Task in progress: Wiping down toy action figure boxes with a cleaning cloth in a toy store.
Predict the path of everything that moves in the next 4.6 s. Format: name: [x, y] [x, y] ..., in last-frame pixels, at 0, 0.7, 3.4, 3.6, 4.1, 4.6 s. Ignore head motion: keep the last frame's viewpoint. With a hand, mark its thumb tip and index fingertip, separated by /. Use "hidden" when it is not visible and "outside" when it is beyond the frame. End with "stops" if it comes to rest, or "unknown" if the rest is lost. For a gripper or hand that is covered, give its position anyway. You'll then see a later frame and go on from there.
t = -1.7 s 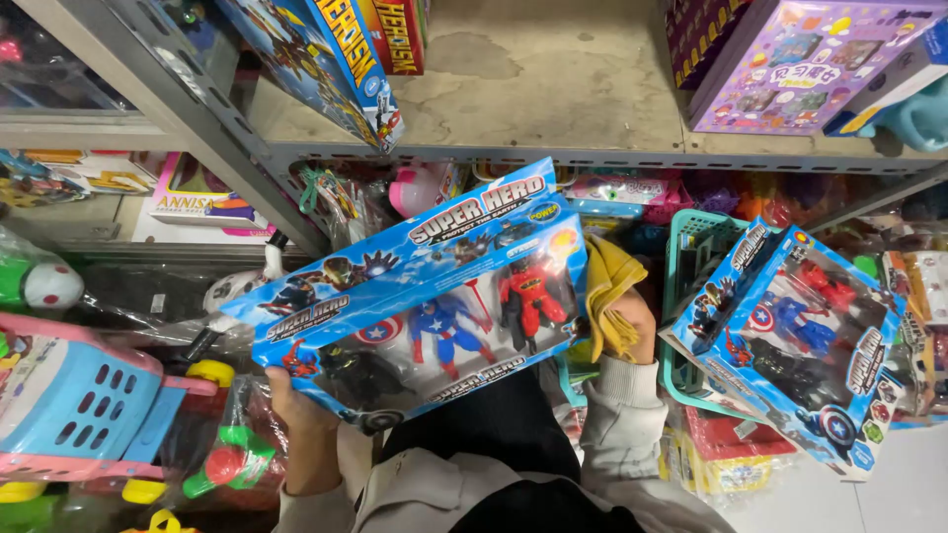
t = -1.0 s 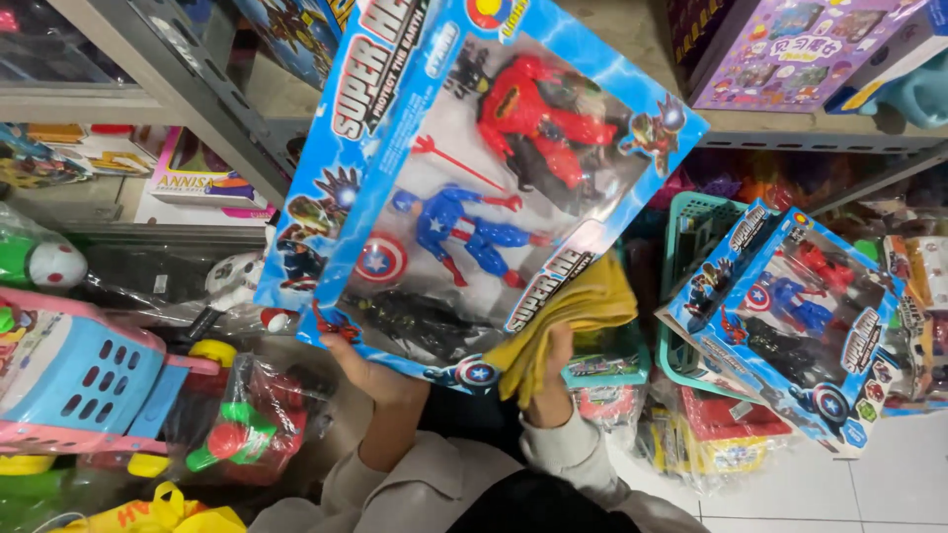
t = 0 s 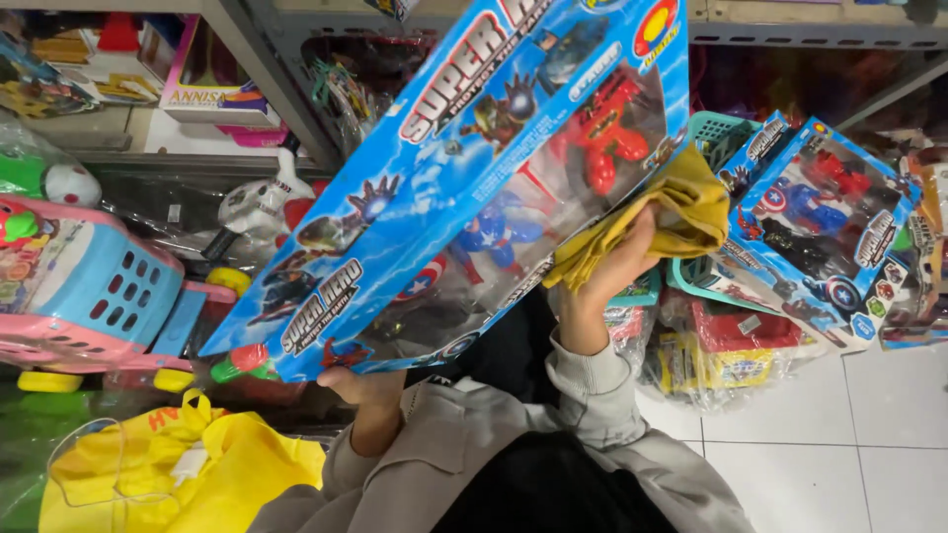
blue Super Hero action figure box: [481, 200] [539, 163] hidden hidden hidden hidden
yellow cleaning cloth: [652, 219] [629, 127] [512, 197] [503, 208] [503, 226] [548, 212]
left hand: [319, 379]/[326, 293] [447, 261]/[428, 208] outside outside unknown
right hand: [645, 210]/[647, 196] [602, 134]/[633, 97] [485, 175]/[479, 162] [487, 186]/[480, 173] [509, 190]/[495, 177] [576, 231]/[553, 212]

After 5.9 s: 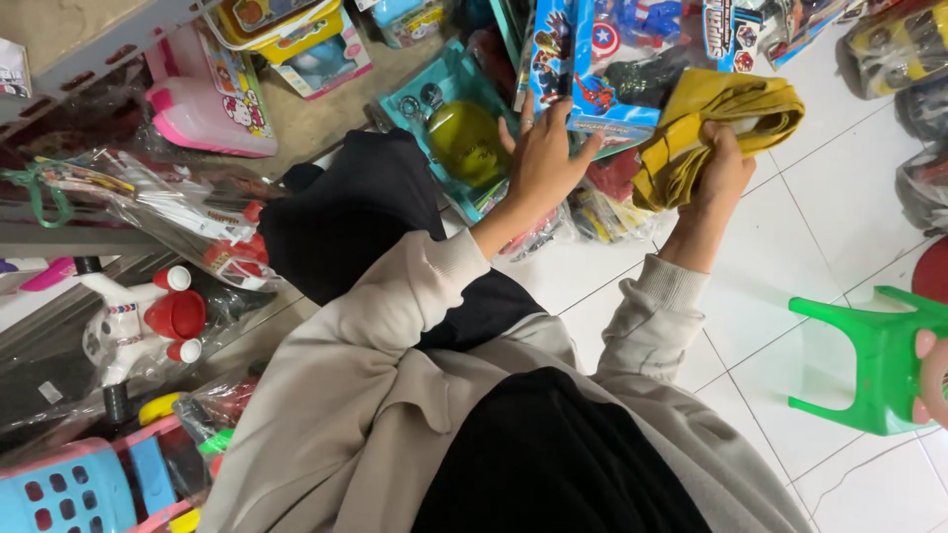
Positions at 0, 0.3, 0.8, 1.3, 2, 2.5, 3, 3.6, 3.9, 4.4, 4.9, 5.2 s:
blue Super Hero action figure box: [630, 37] [627, 30] [699, 4] [213, 97] [333, 169] [277, 189] [234, 187] [257, 165] [244, 162] [256, 172] [256, 191] [243, 179]
yellow cleaning cloth: [711, 130] [710, 133] [674, 185] [513, 194] [209, 335] [255, 238] [277, 211] [273, 225] [263, 232] [336, 120] [339, 165] [325, 147]
left hand: [599, 136]/[569, 102] [595, 153]/[572, 112] [617, 300]/[588, 300] [302, 298]/[239, 289] [189, 375]/[178, 303] [233, 333]/[182, 275] [164, 382]/[137, 284] [226, 374]/[189, 255] [175, 399]/[172, 272] [219, 364]/[173, 262] [180, 434]/[182, 286] [190, 414]/[169, 267]
right hand: [715, 128]/[714, 109] [717, 125]/[713, 109] [667, 184]/[656, 150] [534, 176]/[517, 147] [243, 387]/[130, 362] [283, 338]/[218, 214] [280, 335]/[175, 244] [253, 296]/[197, 236] [249, 306]/[195, 233] [320, 183]/[288, 110] [307, 247]/[279, 150] [303, 229]/[271, 133]

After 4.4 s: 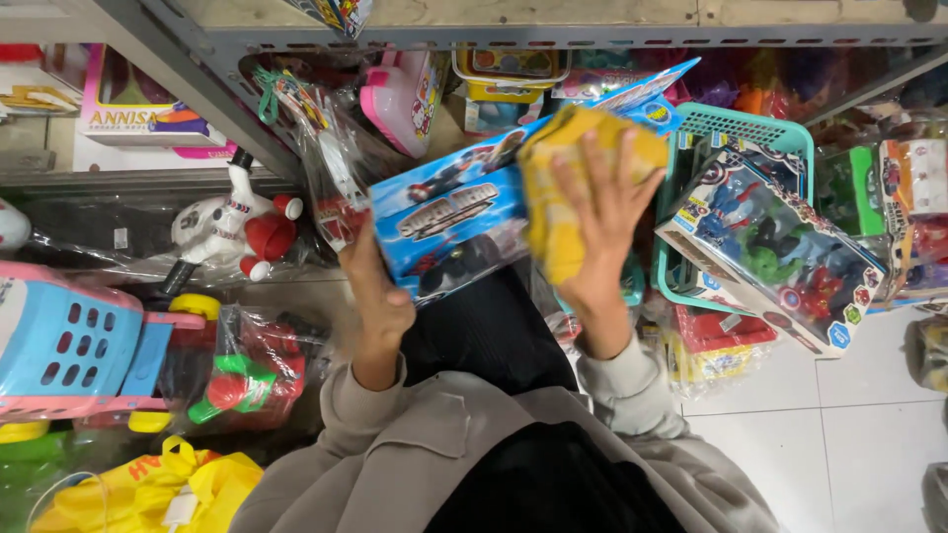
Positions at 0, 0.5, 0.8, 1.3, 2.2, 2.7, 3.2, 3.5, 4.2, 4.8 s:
blue Super Hero action figure box: [521, 185] [520, 198] [526, 187] [514, 186] [512, 191] [523, 193] [507, 199] [538, 210] [530, 246] [562, 223]
yellow cleaning cloth: [585, 181] [576, 210] [572, 194] [532, 211] [532, 209] [554, 212] [583, 191] [557, 187] [692, 202] [711, 233]
left hand: [399, 295]/[383, 203] [345, 330]/[382, 224] [373, 319]/[388, 206] [354, 318]/[371, 222] [360, 313]/[371, 225] [398, 312]/[385, 212] [355, 306]/[368, 212] [424, 280]/[409, 201] [373, 340]/[389, 251] [411, 300]/[422, 223]
right hand: [543, 212]/[556, 156] [508, 250]/[546, 180] [516, 237]/[541, 166] [474, 249]/[500, 185] [464, 253]/[504, 184] [490, 245]/[520, 185] [522, 212]/[553, 167] [519, 229]/[546, 142] [689, 202]/[689, 174] [705, 239]/[737, 198]

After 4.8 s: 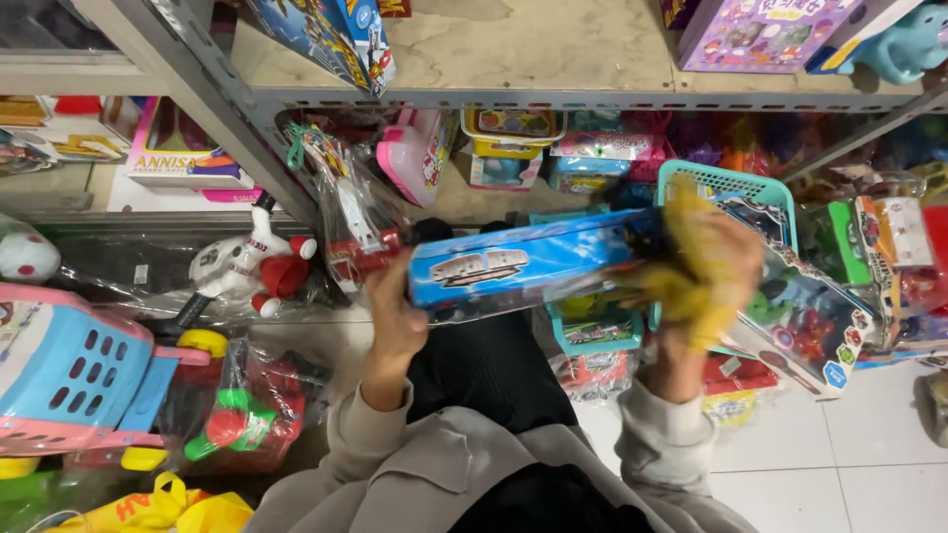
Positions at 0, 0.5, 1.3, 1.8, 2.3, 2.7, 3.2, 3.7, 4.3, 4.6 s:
blue Super Hero action figure box: [555, 259] [562, 231] [551, 225] [511, 217] [497, 216] [489, 203] [498, 208] [480, 225] [496, 202] [488, 223]
yellow cleaning cloth: [684, 266] [496, 263] [492, 264] [556, 213] [599, 179] [456, 278] [567, 224] [568, 182] [458, 254] [550, 201]
left hand: [418, 323]/[429, 260] [444, 303]/[444, 236] [440, 305]/[436, 257] [413, 306]/[396, 222] [399, 302]/[386, 235] [372, 292]/[376, 230] [408, 293]/[391, 236] [370, 319]/[367, 266] [371, 320]/[379, 266] [395, 326]/[383, 258]
right hand: [680, 271]/[704, 236] [434, 308]/[456, 239] [443, 298]/[476, 236] [521, 238]/[557, 182] [556, 200]/[616, 150] [422, 302]/[453, 249] [536, 225]/[595, 193] [542, 190]/[583, 142] [429, 283]/[435, 238] [542, 195]/[561, 173]

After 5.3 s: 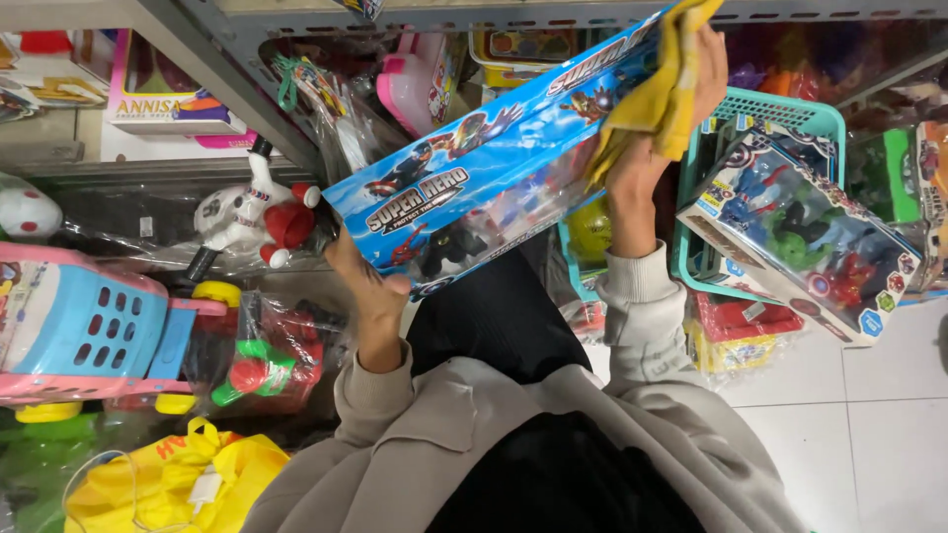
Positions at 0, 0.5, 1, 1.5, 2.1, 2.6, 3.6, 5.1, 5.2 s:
blue Super Hero action figure box: [504, 163] [512, 141] [478, 149] [508, 146] [490, 148] [495, 147] [492, 154] [518, 162] [505, 168]
yellow cleaning cloth: [659, 92] [454, 215] [618, 146] [481, 166] [650, 114] [530, 199] [649, 113] [604, 144] [660, 100]
left hand: [402, 282]/[375, 201] [368, 257]/[365, 196] [352, 262]/[350, 210] [369, 257]/[373, 201] [364, 264]/[346, 212] [340, 265]/[345, 203] [362, 281]/[366, 214] [371, 291]/[389, 208] [377, 296]/[391, 201]
right hand: [656, 84]/[693, 34] [400, 264]/[405, 209] [581, 153]/[651, 123] [418, 221]/[454, 147] [602, 141]/[685, 92] [482, 229]/[496, 187] [602, 138]/[679, 84] [537, 164]/[572, 122] [608, 167]/[634, 81]

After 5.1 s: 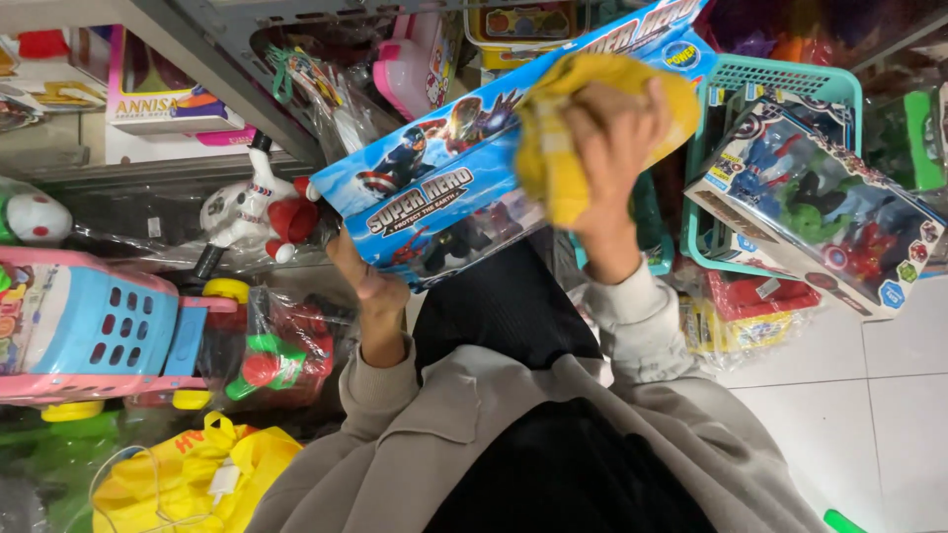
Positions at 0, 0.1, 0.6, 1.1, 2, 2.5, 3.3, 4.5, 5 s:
blue Super Hero action figure box: [511, 148] [498, 155] [533, 129] [526, 151] [527, 180] [542, 149] [525, 163] [485, 162] [485, 139]
yellow cleaning cloth: [600, 126] [658, 76] [449, 210] [593, 78] [732, 70] [487, 214] [466, 224] [597, 93] [463, 232]
left hand: [364, 289]/[381, 202] [369, 294]/[382, 194] [381, 297]/[391, 193] [417, 310]/[399, 190] [413, 294]/[401, 208] [391, 291]/[390, 191] [382, 295]/[379, 202] [379, 286]/[366, 210] [374, 280]/[366, 200]
right hand: [530, 150]/[566, 104] [605, 150]/[630, 57] [400, 268]/[384, 212] [529, 148]/[541, 51] [687, 103]/[765, 31] [423, 277]/[428, 198] [414, 274]/[409, 212] [551, 111]/[606, 52] [435, 247]/[453, 190]

